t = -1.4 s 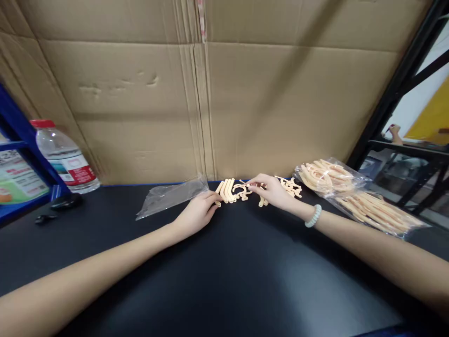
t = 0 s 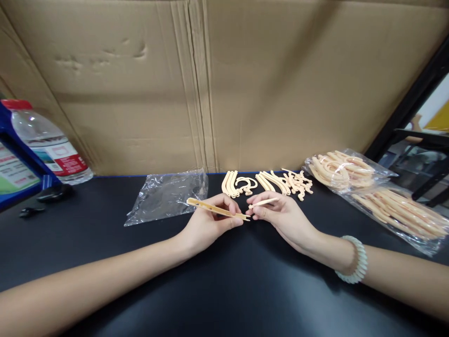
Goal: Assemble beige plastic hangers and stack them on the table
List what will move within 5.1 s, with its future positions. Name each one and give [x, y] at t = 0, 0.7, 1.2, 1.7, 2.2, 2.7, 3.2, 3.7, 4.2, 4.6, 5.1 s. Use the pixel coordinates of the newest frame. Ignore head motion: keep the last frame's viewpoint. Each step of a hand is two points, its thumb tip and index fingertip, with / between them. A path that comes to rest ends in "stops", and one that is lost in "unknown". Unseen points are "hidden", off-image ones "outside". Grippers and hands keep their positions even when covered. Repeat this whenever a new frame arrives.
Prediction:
beige plastic hanger arm: [217, 210] [214, 222] [217, 215] [220, 203] [216, 198] [216, 199] [220, 201] [220, 202] [216, 204] [221, 212] [247, 245]
beige plastic hanger hook: [264, 202] [257, 199] [260, 201] [259, 197] [254, 192] [256, 194] [256, 199] [261, 199] [269, 191] [251, 197] [252, 202]
beige plastic hanger arm: [265, 183] [265, 183] [265, 183] [265, 183] [264, 182] [262, 180] [267, 189] [276, 198] [275, 195] [276, 211] [281, 221]
left hand: [246, 220]/[233, 217] [246, 222]/[234, 227] [250, 226]/[234, 226] [251, 221]/[240, 216] [244, 215]/[233, 208] [246, 217]/[233, 209] [247, 221]/[227, 206] [249, 226]/[228, 209] [250, 219]/[226, 210] [217, 194]/[208, 192] [248, 244]/[244, 239]
right hand: [252, 208]/[254, 205] [248, 214]/[250, 219] [246, 216]/[254, 219] [247, 214]/[247, 213] [268, 195]/[265, 201] [272, 190]/[273, 178] [256, 219]/[256, 208] [252, 229]/[255, 217] [248, 223]/[256, 218] [282, 210]/[282, 203] [282, 225]/[282, 225]

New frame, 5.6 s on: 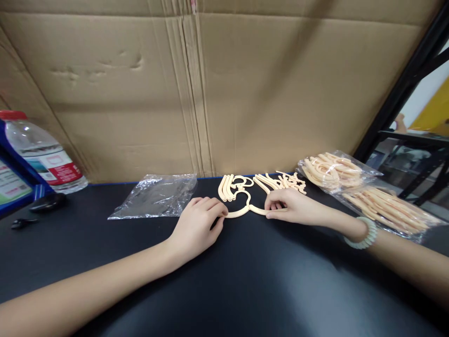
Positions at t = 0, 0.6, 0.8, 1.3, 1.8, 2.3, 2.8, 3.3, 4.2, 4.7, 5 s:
beige plastic hanger arm: [220, 187] [220, 187] [220, 187] [220, 187] [222, 187] [210, 192] [234, 193] [214, 210] [215, 226] [216, 219] [217, 213]
beige plastic hanger hook: [242, 179] [242, 179] [242, 179] [242, 179] [251, 182] [250, 168] [257, 192] [260, 191] [259, 198] [266, 202] [263, 203]
left hand: [220, 215]/[226, 218] [221, 219]/[230, 216] [222, 218]/[230, 218] [221, 216]/[230, 213] [214, 197]/[228, 193] [210, 194]/[216, 199] [240, 225]/[240, 227] [242, 223]/[232, 218] [247, 231]/[237, 236] [249, 229]/[232, 225] [249, 228]/[235, 216]
right hand: [266, 215]/[269, 215] [272, 198]/[273, 202] [271, 210]/[272, 211] [275, 208]/[273, 209] [256, 186]/[251, 186] [259, 158]/[256, 164] [258, 205]/[257, 202] [253, 214]/[261, 212] [247, 222]/[251, 225] [246, 224]/[256, 225] [244, 226]/[249, 227]

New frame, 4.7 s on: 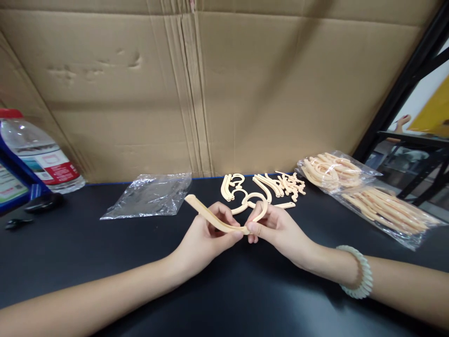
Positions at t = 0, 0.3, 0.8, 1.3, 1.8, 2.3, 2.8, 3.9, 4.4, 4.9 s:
beige plastic hanger arm: [214, 220] [215, 214] [211, 210] [211, 208] [212, 207] [213, 206] [210, 211] [229, 237] [228, 217] [228, 218]
beige plastic hanger hook: [264, 203] [261, 204] [251, 199] [247, 198] [228, 208] [236, 204] [246, 201] [251, 202] [249, 195] [248, 193]
beige plastic hanger arm: [264, 186] [264, 186] [263, 186] [265, 191] [255, 184] [264, 200] [265, 203] [279, 223] [272, 214] [271, 212]
left hand: [247, 230]/[231, 226] [247, 229]/[233, 217] [243, 225]/[229, 216] [240, 222]/[225, 210] [242, 224]/[228, 208] [244, 227]/[233, 214] [242, 226]/[224, 218] [228, 227]/[231, 222] [219, 218]/[229, 218] [220, 220]/[231, 221]
right hand: [244, 225]/[254, 226] [243, 227]/[247, 228] [269, 197]/[262, 199] [270, 181]/[263, 180] [255, 211]/[254, 201] [248, 222]/[244, 220] [244, 230]/[245, 226] [281, 219]/[277, 213] [268, 216]/[262, 206] [265, 212]/[260, 204]

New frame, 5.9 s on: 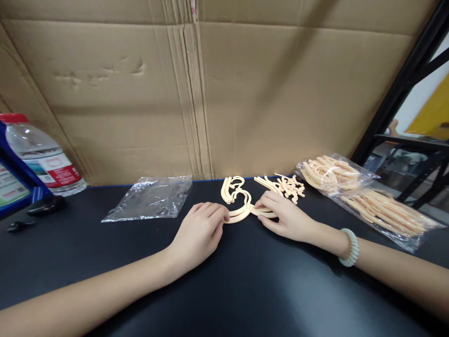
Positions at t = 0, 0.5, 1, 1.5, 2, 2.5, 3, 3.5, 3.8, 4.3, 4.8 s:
beige plastic hanger arm: [222, 189] [222, 189] [224, 189] [205, 192] [225, 205] [226, 218] [216, 225] [217, 232] [219, 218] [215, 212] [213, 211]
beige plastic hanger hook: [238, 183] [238, 183] [239, 181] [252, 165] [262, 197] [263, 189] [257, 198] [260, 203] [262, 209] [250, 200] [248, 198]
left hand: [219, 220]/[228, 224] [219, 215]/[227, 213] [212, 200]/[226, 196] [208, 198]/[216, 201] [231, 207]/[236, 219] [246, 231]/[233, 222] [239, 229]/[225, 236] [245, 235]/[227, 244] [245, 229]/[232, 225] [243, 229]/[231, 220] [243, 229]/[229, 218]
right hand: [261, 216]/[257, 213] [260, 211]/[256, 207] [245, 184]/[238, 188] [254, 161]/[253, 164] [266, 205]/[259, 196] [255, 217]/[264, 208] [250, 219]/[249, 223] [247, 223]/[258, 226] [246, 227]/[258, 231] [269, 195]/[263, 191] [276, 178]/[267, 177]

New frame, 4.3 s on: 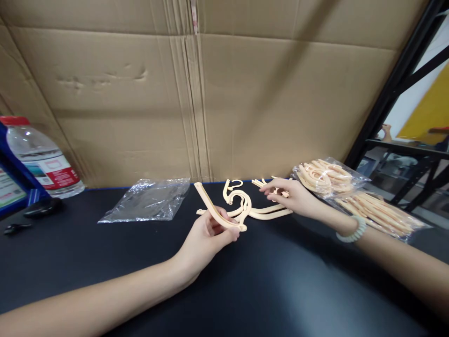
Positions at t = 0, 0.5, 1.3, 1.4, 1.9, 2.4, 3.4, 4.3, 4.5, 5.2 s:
beige plastic hanger hook: [248, 201] [245, 200] [246, 200] [245, 200] [245, 200] [242, 199] [233, 201] [242, 212] [244, 212] [243, 202]
beige plastic hanger arm: [265, 186] [265, 182] [264, 197] [265, 198] [274, 179] [268, 205] [272, 207] [253, 206] [255, 205] [267, 210]
left hand: [241, 230]/[229, 221] [241, 229]/[228, 219] [242, 228]/[227, 220] [242, 228]/[227, 220] [242, 229]/[227, 220] [241, 224]/[226, 219] [244, 231]/[228, 221] [246, 244]/[235, 232] [248, 244]/[235, 232] [247, 234]/[231, 227]
right hand: [267, 197]/[260, 193] [272, 181]/[265, 180] [265, 200]/[260, 200] [270, 193]/[264, 193] [273, 182]/[270, 183] [267, 208]/[267, 203] [249, 226]/[244, 223] [250, 228]/[247, 222] [249, 229]/[248, 222] [246, 235]/[250, 229]

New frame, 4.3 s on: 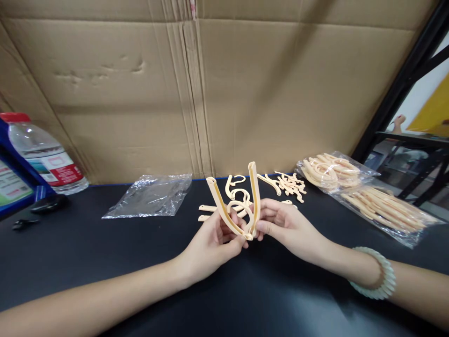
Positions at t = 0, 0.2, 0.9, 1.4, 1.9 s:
beige plastic hanger arm: [223, 213] [223, 212] [215, 210] [209, 210] [232, 237]
beige plastic hanger hook: [245, 208] [246, 207] [245, 197] [234, 189] [246, 208]
beige plastic hanger arm: [256, 201] [258, 201] [271, 206] [270, 210] [279, 228]
left hand: [249, 240]/[237, 228] [251, 241]/[237, 228] [250, 230]/[233, 223] [239, 216]/[222, 213] [229, 221]/[231, 216]
right hand: [253, 224]/[250, 218] [252, 225]/[250, 218] [249, 231]/[253, 225] [279, 206]/[278, 203] [280, 229]/[277, 223]

